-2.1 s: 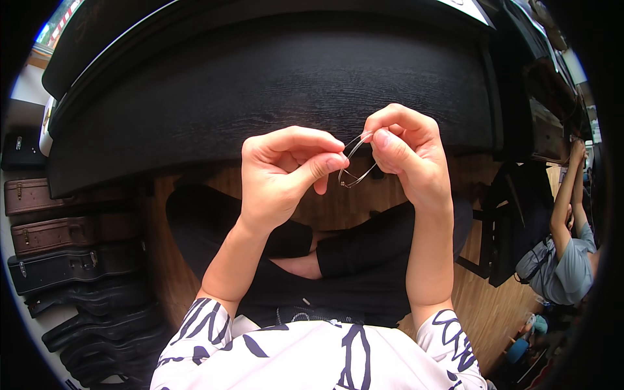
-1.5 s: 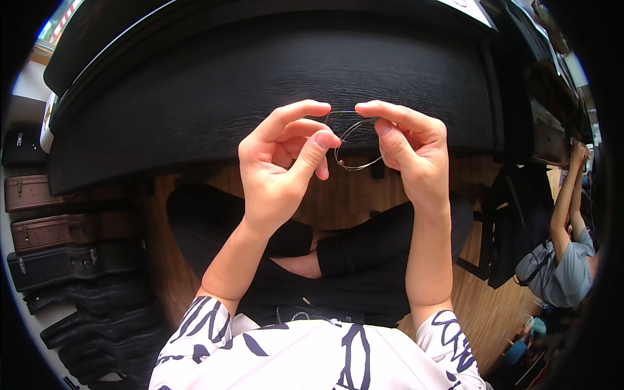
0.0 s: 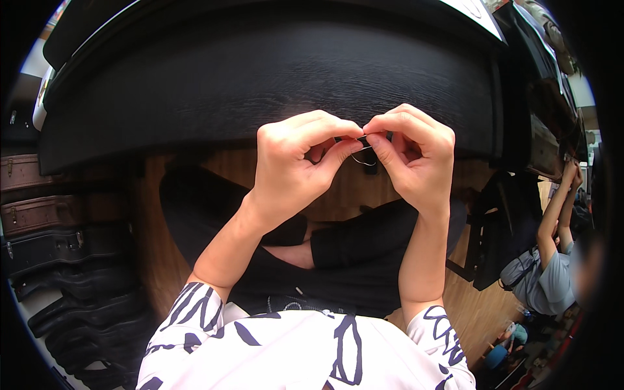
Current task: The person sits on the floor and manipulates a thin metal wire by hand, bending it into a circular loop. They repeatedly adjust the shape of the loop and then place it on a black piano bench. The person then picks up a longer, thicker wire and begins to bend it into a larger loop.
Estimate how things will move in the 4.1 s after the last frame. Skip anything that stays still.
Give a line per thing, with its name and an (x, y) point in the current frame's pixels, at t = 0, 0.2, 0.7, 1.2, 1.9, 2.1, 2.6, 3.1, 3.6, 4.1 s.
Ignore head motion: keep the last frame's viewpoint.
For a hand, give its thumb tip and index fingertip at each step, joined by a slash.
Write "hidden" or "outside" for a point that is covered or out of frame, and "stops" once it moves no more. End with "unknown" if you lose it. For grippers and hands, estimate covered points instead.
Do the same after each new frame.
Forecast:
thin silver wire (guitar string): (363, 146) (360, 138) (363, 147) (367, 167) (380, 142) (378, 137) (361, 146) (351, 145) (352, 139) (349, 157)
left hand: (348, 139)/(356, 129) (347, 132)/(350, 120) (350, 144)/(349, 140) (343, 144)/(342, 141) (357, 156)/(358, 140) (357, 145)/(358, 127) (340, 130)/(345, 123) (339, 131)/(341, 123) (350, 149)/(348, 140) (345, 142)/(346, 140)
right hand: (373, 132)/(372, 128) (373, 130)/(377, 123) (374, 132)/(376, 126) (377, 151)/(374, 145) (389, 119)/(380, 112) (392, 118)/(381, 109) (370, 126)/(370, 120) (364, 132)/(364, 130) (366, 129)/(362, 128) (364, 134)/(357, 129)

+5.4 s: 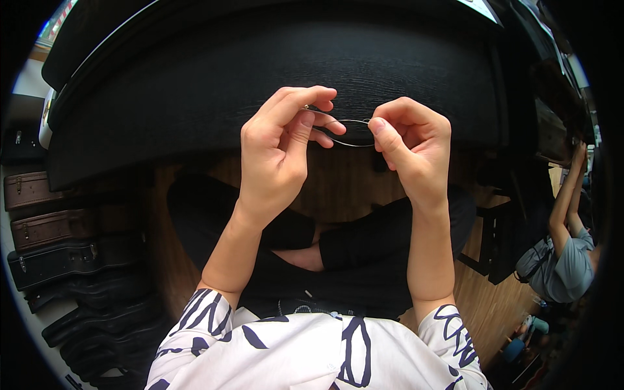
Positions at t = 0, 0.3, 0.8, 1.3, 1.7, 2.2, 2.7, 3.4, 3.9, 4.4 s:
left hand: (317, 109)/(332, 92) (316, 112)/(321, 80) (320, 121)/(334, 107) (323, 117)/(336, 105) (314, 114)/(325, 101) (322, 122)/(335, 109) (306, 105)/(303, 97) (326, 127)/(327, 105) (327, 125)/(331, 129) (310, 111)/(328, 128)
right hand: (371, 124)/(373, 126) (388, 113)/(384, 120) (381, 122)/(379, 126) (379, 117)/(377, 122) (376, 123)/(375, 127) (374, 121)/(370, 125) (380, 114)/(376, 118) (364, 125)/(366, 125) (361, 139)/(363, 140) (371, 139)/(373, 139)

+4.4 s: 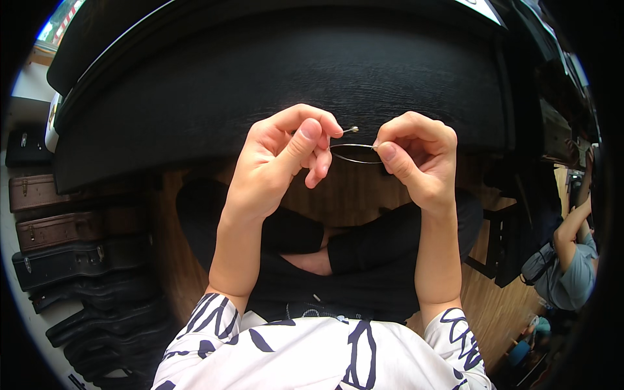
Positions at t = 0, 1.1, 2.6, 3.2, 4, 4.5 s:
thin silver wire (guitar string): (354, 151) (359, 137) (345, 139) (346, 154) (346, 147) (339, 149)
left hand: (316, 121)/(335, 137) (351, 145)/(356, 123) (318, 116)/(333, 115) (334, 155)/(367, 130) (336, 136)/(343, 126) (327, 135)/(337, 112)
right hand: (377, 147)/(379, 147) (381, 119)/(378, 123) (373, 125)/(372, 129) (367, 126)/(365, 129) (368, 122)/(368, 126) (353, 132)/(355, 134)

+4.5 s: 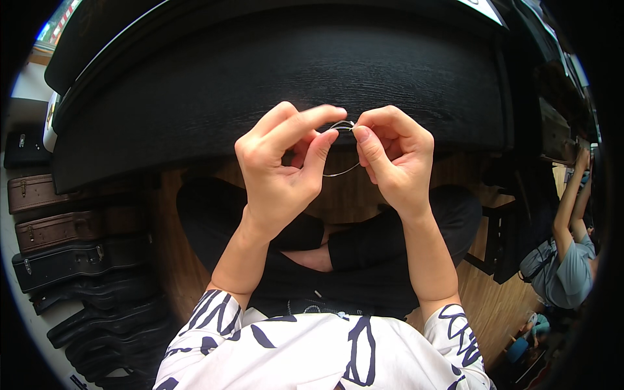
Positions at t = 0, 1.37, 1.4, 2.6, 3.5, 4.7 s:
thin silver wire (guitar string): (341, 148) (334, 150) (334, 150) (334, 158) (335, 159) (339, 146)
left hand: (330, 135)/(340, 112) (335, 127)/(335, 125) (334, 126)/(334, 124) (339, 131)/(341, 121) (338, 133)/(341, 126) (336, 130)/(338, 128)
right hand: (355, 132)/(357, 133) (359, 149)/(350, 145) (357, 150)/(349, 147) (357, 135)/(355, 137) (354, 135)/(354, 139) (355, 134)/(357, 125)

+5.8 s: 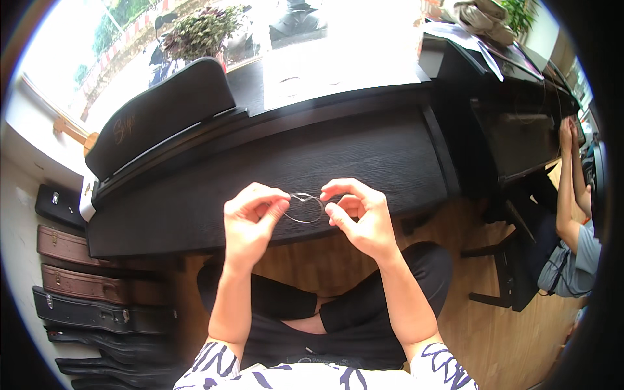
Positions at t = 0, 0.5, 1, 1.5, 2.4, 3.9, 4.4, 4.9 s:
thin silver wire (guitar string): (305, 208) (308, 55) hidden hidden hidden hidden hidden hidden
thicker bronze wire (guitar string): hidden hidden hidden (289, 100) (301, 216) (297, 228) (299, 208) (294, 210)
left hand: (286, 203)/(286, 197) (308, 55)/(305, 53) (311, 49)/(309, 44) (281, 111)/(287, 100) (291, 215)/(290, 205) (287, 215)/(286, 213) (280, 213)/(282, 201) (274, 212)/(278, 212)
right hand: (329, 208)/(324, 193) (353, 189)/(352, 182) (351, 193)/(350, 190) (348, 194)/(345, 191) (311, 217)/(305, 209) (308, 212)/(305, 212) (315, 199)/(310, 190) (312, 203)/(307, 197)

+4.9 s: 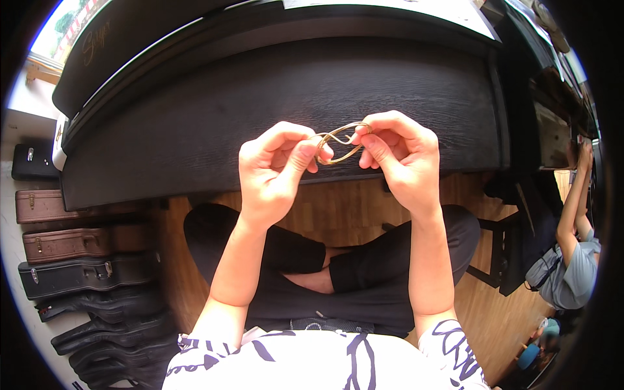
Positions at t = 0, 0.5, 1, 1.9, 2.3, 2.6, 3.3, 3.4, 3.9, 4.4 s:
thicker bronze wire (guitar string): (342, 143) (341, 140) (333, 149) (392, 162) (356, 179) (358, 184) (351, 202) (353, 198) (379, 185) (398, 173)
left hand: (314, 143)/(319, 143) (300, 131)/(310, 133) (311, 134)/(318, 133) (348, 152)/(347, 129) (362, 148)/(365, 137) (355, 141)/(358, 131) (353, 150)/(360, 137) (349, 151)/(359, 137) (324, 185)/(327, 166) (374, 215)/(362, 173)
right hand: (365, 136)/(361, 128) (365, 144)/(357, 127) (359, 143)/(352, 136) (365, 140)/(359, 137) (360, 155)/(357, 148) (373, 159)/(365, 151) (375, 162)/(370, 167) (378, 161)/(373, 166) (393, 144)/(391, 151) (418, 125)/(411, 130)

